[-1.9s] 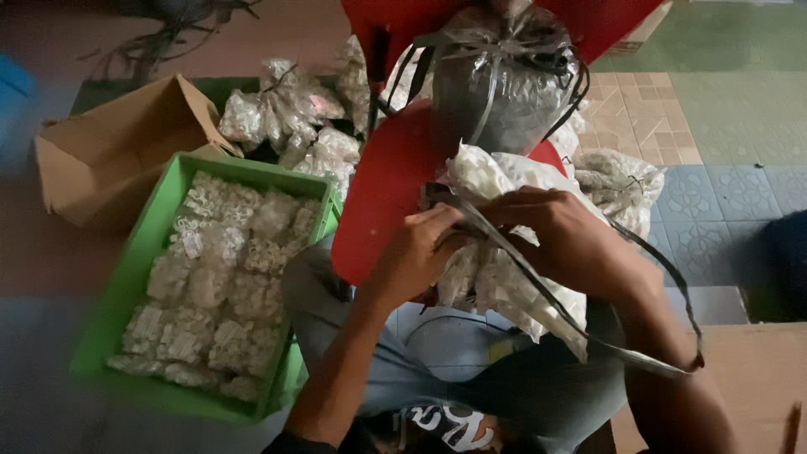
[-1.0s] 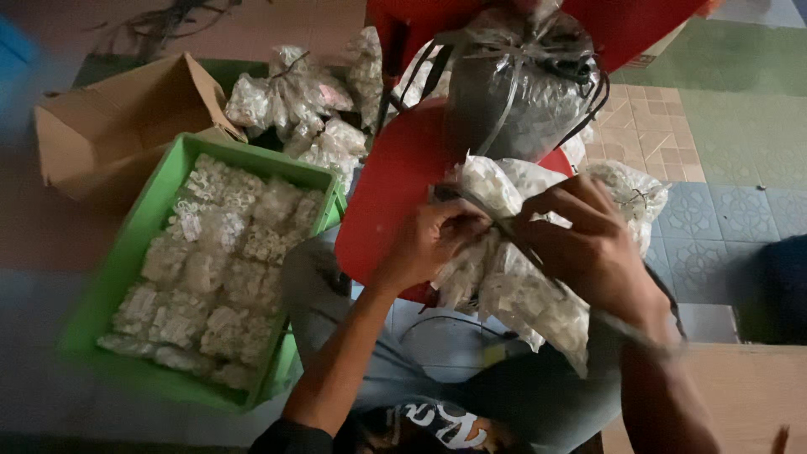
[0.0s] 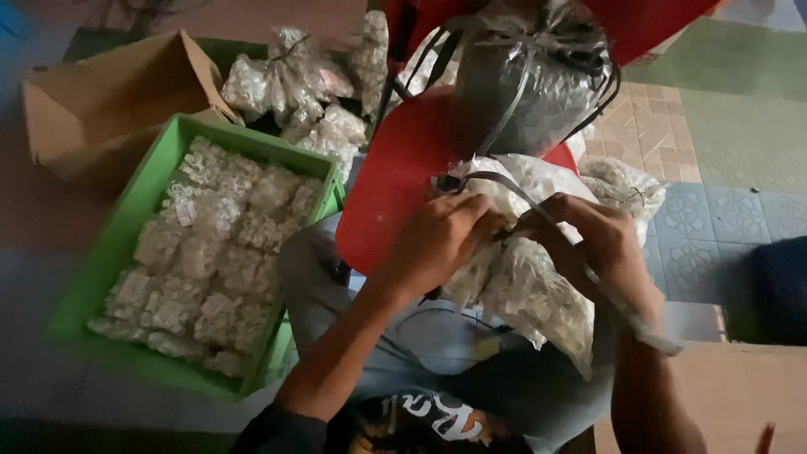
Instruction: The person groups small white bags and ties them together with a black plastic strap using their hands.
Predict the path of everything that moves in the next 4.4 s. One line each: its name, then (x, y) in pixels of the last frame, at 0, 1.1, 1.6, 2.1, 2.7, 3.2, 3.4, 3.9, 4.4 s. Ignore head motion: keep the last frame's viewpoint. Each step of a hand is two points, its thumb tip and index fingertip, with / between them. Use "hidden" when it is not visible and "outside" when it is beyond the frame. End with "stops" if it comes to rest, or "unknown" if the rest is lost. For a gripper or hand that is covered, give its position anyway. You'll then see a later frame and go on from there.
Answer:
black plastic strap: (514, 224) (527, 225) (527, 223) (534, 230) (532, 233) (533, 238) (534, 236) (514, 237) (515, 244)
left hand: (502, 223)/(490, 220) (516, 236)/(523, 214) (524, 241)/(531, 216) (532, 245)/(531, 227) (516, 242)/(528, 228) (520, 251)/(533, 229) (517, 258)/(515, 252) (509, 245)/(505, 238) (498, 247)/(504, 234)
right hand: (525, 229)/(520, 225) (529, 221)/(535, 220) (530, 254)/(538, 244) (537, 246)/(536, 242) (545, 241)/(549, 240) (545, 236)/(550, 233) (542, 230)/(553, 232) (517, 249)/(514, 235) (527, 253)/(516, 247)

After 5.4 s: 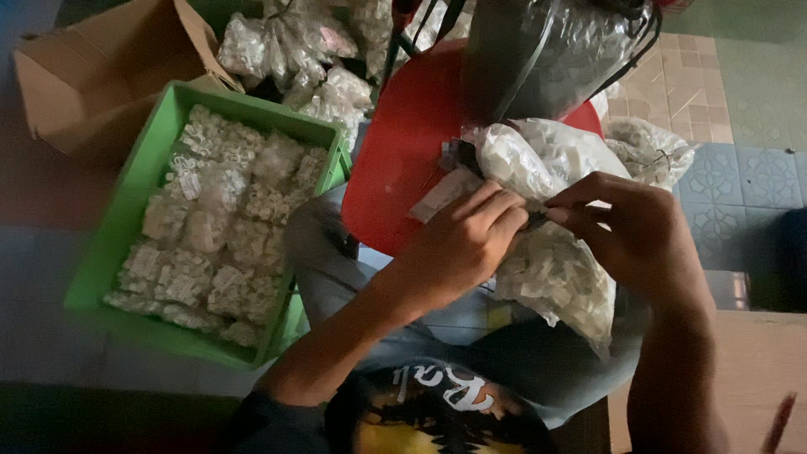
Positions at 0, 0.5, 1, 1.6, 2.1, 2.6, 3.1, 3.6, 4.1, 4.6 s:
bundle of small white bags: (540, 218) (541, 216) (541, 219) (543, 222) (546, 217) (544, 217) (543, 216) (536, 225) (532, 229) (538, 238)
black plastic strap: (536, 216) (532, 217) (535, 218) (548, 221) (551, 212) (543, 203) (541, 204) (532, 217) (526, 229) (524, 243)
left hand: (515, 228)/(523, 225) (503, 246)/(515, 234) (490, 247)/(513, 234) (538, 229)/(544, 215) (550, 223)/(556, 203) (511, 219)/(532, 192) (517, 228)/(516, 216) (496, 214)/(492, 221) (494, 211)/(473, 230) (533, 257)/(537, 234)
right hand: (552, 218)/(552, 215) (550, 210)/(549, 205) (560, 184)/(574, 192) (532, 218)/(600, 217) (567, 188)/(622, 213) (563, 167)/(610, 176) (561, 223)/(576, 173) (538, 235)/(533, 211) (552, 250)/(539, 228) (550, 262)/(532, 239)

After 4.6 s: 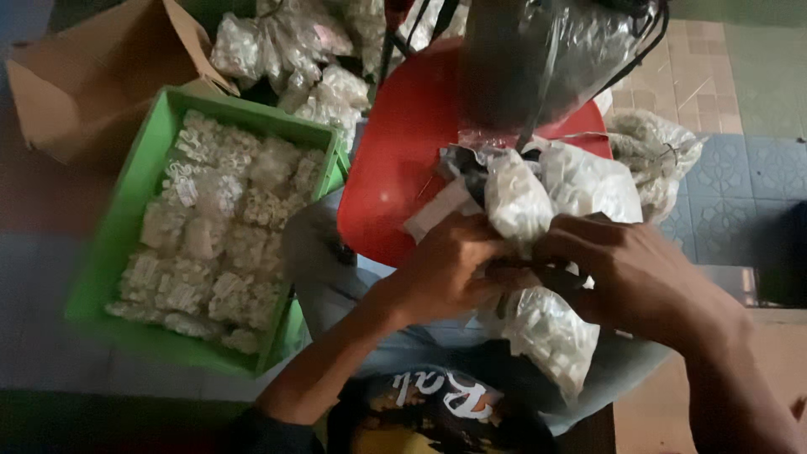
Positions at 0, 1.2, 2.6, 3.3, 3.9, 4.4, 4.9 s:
black plastic strap: (520, 262) (530, 258) (569, 117) (566, 94) (575, 96) (538, 128) (529, 123)
black-handled scissors: hidden hidden outside outside (663, 14) outside (806, 225)
left hand: (528, 282)/(533, 254) (542, 276)/(504, 262) (581, 97)/(557, 117) (582, 84)/(566, 82) (607, 90)/(561, 128) (578, 153)/(570, 150) (552, 118)/(514, 153)
right hand: (547, 280)/(529, 257) (601, 258)/(604, 250) (605, 14)/outside (615, 3)/outside (654, 22)/outside outside (804, 245)/(774, 182)

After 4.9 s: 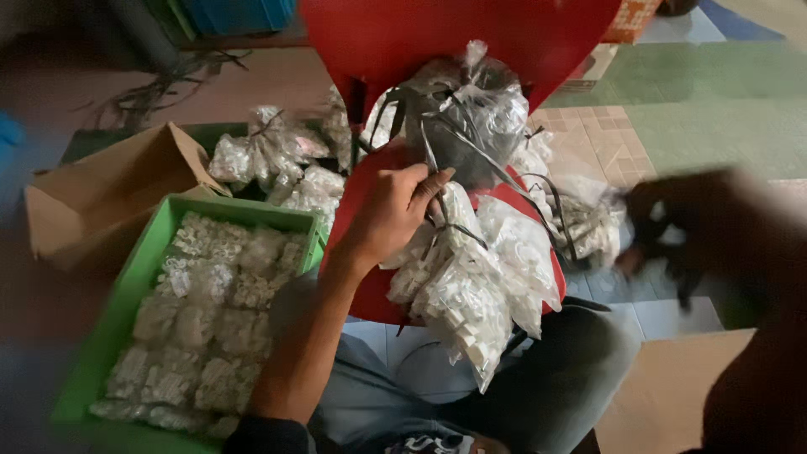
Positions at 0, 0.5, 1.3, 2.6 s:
black-handled scissors: (649, 233) (504, 238) (490, 241) (483, 239)
left hand: (447, 178)/(434, 204) (454, 186)/(437, 210) (456, 187)/(442, 209) (456, 174)/(451, 200)
right hand: (651, 246)/(623, 208) (506, 270)/(500, 223) (478, 273)/(472, 219) (480, 261)/(462, 230)

